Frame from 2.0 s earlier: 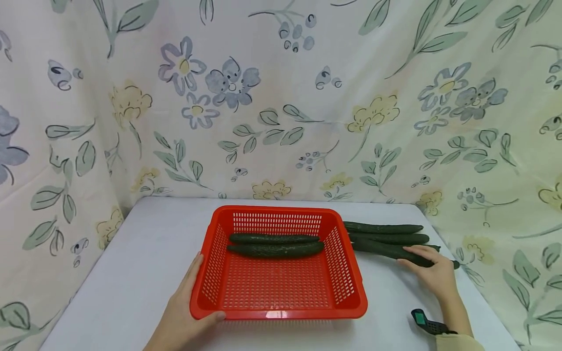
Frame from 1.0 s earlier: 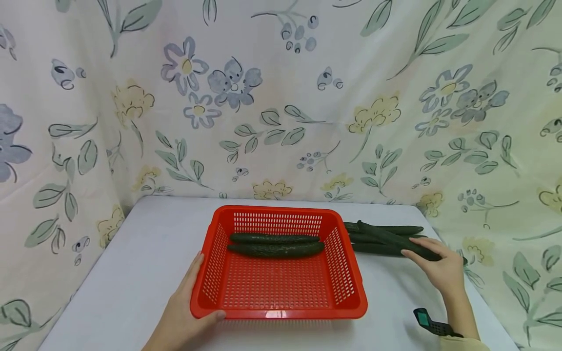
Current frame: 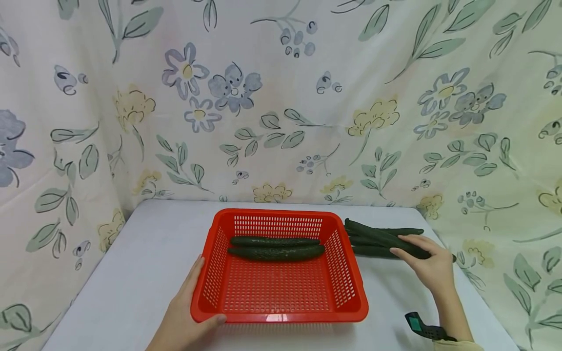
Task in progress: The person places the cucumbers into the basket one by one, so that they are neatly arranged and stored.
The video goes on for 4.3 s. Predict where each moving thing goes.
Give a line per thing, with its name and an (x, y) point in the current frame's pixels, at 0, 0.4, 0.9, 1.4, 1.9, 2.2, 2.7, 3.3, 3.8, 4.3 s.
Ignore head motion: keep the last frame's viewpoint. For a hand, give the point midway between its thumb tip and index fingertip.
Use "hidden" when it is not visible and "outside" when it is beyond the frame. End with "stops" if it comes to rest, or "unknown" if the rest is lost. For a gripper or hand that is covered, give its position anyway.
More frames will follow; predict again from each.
dark green cucumber: (400, 244) (393, 243) (383, 241) (358, 228) (346, 223) (346, 217) (327, 210) (296, 205) (279, 214) (278, 228)
right hand: (396, 244) (389, 244) (378, 241) (356, 228) (344, 224) (345, 219) (325, 212) (295, 207) (277, 216) (274, 228)

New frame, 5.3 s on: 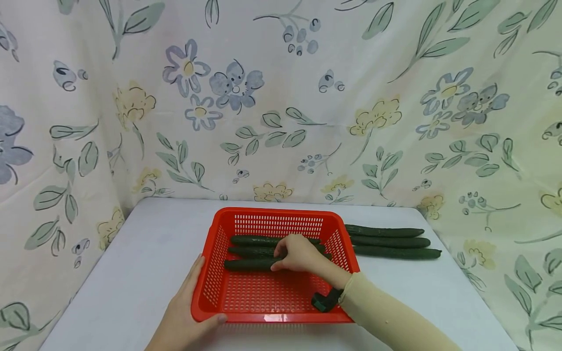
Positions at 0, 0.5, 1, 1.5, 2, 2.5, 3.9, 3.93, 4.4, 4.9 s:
right hand: (272, 266) (278, 273) (278, 267) (282, 266) (287, 267) (283, 254) (362, 234) (363, 234) (381, 232) (394, 235)

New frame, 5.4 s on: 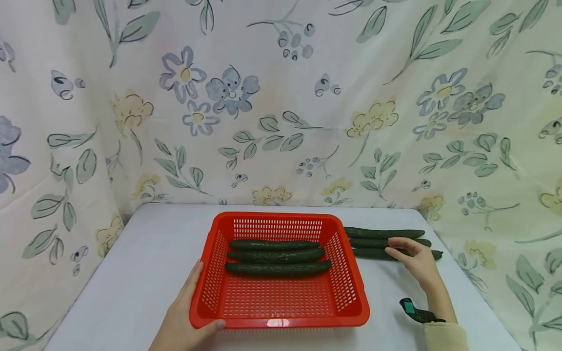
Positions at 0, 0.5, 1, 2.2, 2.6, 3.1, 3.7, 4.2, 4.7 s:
dark green cucumber: (392, 254) (392, 254) (392, 253) (394, 255) (395, 256) (397, 257) (398, 259) (400, 257) (408, 247)
right hand: (390, 245) (392, 246) (388, 249) (392, 258) (390, 258) (392, 258) (391, 260) (393, 256) (400, 246)

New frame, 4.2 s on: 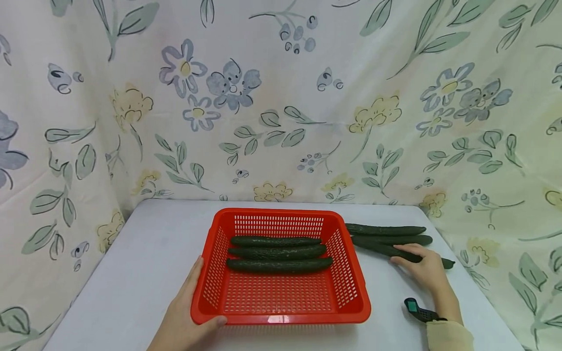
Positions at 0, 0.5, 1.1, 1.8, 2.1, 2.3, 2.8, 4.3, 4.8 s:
dark green cucumber: (402, 254) (410, 244) (410, 237) (379, 219) (365, 213) (353, 212) (321, 215) (273, 226) (277, 237)
right hand: (394, 254) (402, 244) (401, 236) (372, 219) (357, 213) (346, 213) (316, 217) (266, 228) (269, 239)

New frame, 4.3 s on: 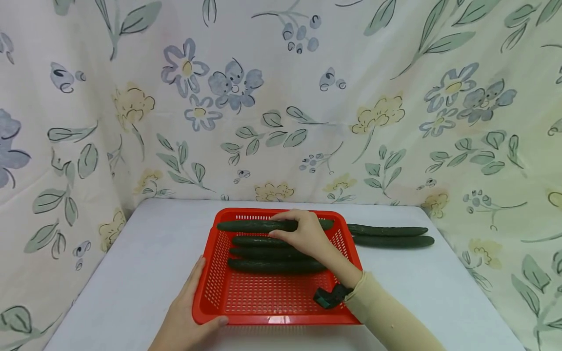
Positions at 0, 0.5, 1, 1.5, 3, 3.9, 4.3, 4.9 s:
dark green cucumber: (275, 226) (279, 237) (279, 256) (285, 274) (284, 282) stops
right hand: (267, 229) (271, 239) (271, 259) (277, 279) (288, 285) (282, 277) (290, 254) (348, 227)

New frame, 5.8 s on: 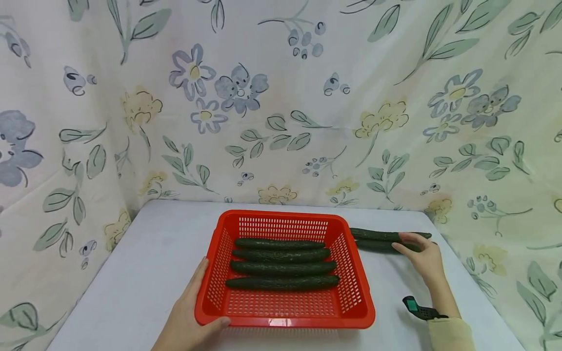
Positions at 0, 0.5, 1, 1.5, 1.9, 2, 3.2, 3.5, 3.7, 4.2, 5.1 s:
dark green cucumber: (393, 247) (395, 246) (397, 249) (398, 250) (400, 252) (402, 255) (404, 251) (408, 246) (410, 243) (414, 240) (405, 230)
right hand: (398, 239) (394, 246) (391, 252) (390, 252) (392, 253) (392, 254) (399, 251) (402, 246) (403, 244) (406, 238) (396, 228)

